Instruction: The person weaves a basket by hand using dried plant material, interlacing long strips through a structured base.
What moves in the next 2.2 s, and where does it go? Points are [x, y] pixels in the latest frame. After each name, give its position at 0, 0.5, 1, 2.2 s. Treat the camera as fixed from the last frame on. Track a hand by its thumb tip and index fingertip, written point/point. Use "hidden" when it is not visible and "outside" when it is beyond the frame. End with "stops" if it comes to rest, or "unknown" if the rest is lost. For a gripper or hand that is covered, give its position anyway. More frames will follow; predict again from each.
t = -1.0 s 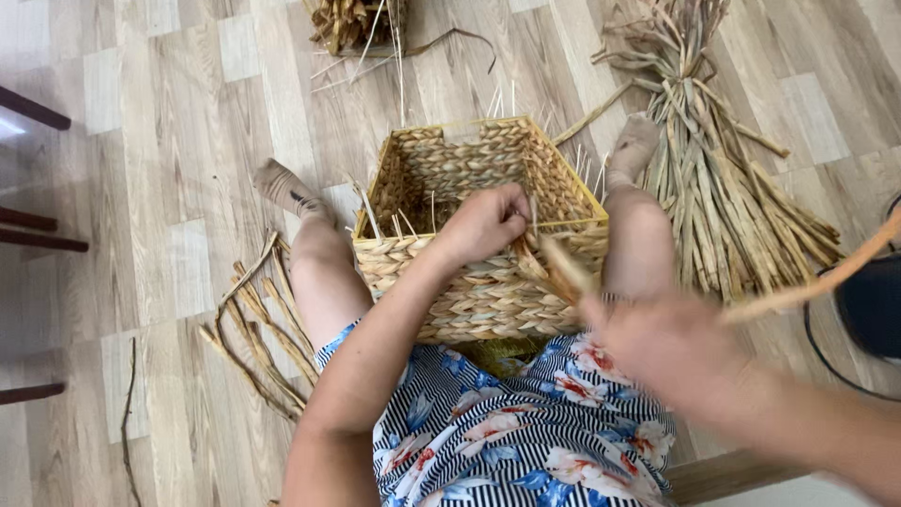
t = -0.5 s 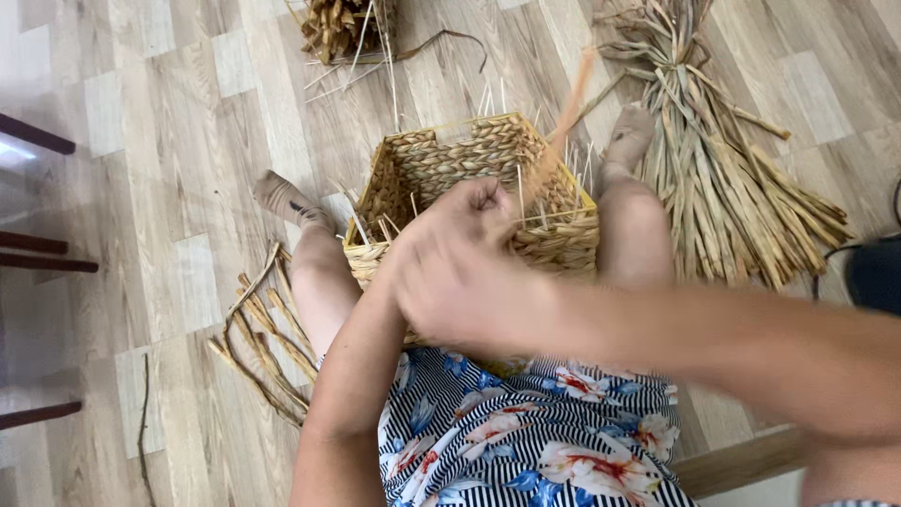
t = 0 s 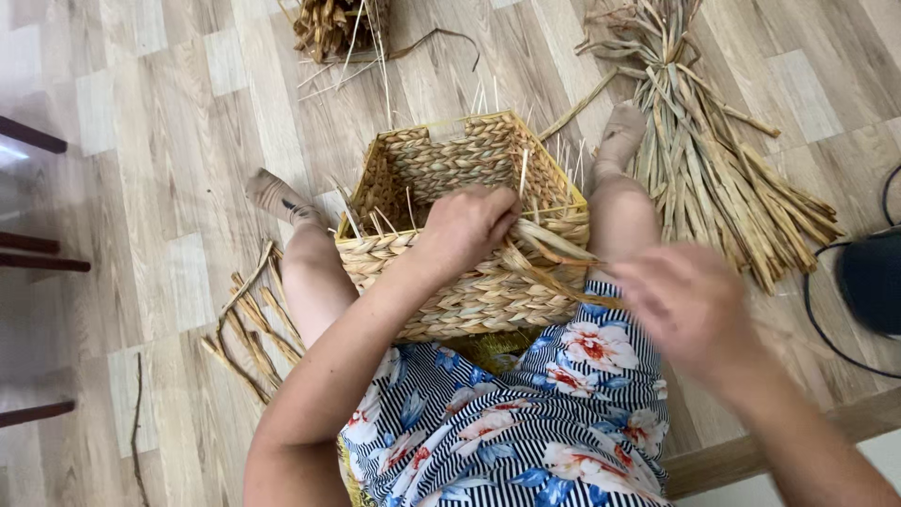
long dried plant strip: [584, 256] [560, 219] [591, 223] [599, 243]
short dried plant strip: [549, 282] [557, 252] [533, 251] [528, 257]
left hand: [513, 215]/[507, 210] [531, 227]/[527, 216] [507, 218]/[503, 216] [524, 225]/[517, 218]
right hand: [606, 298]/[608, 277] [576, 204]/[584, 211] [532, 224]/[519, 227] [529, 278]/[546, 258]

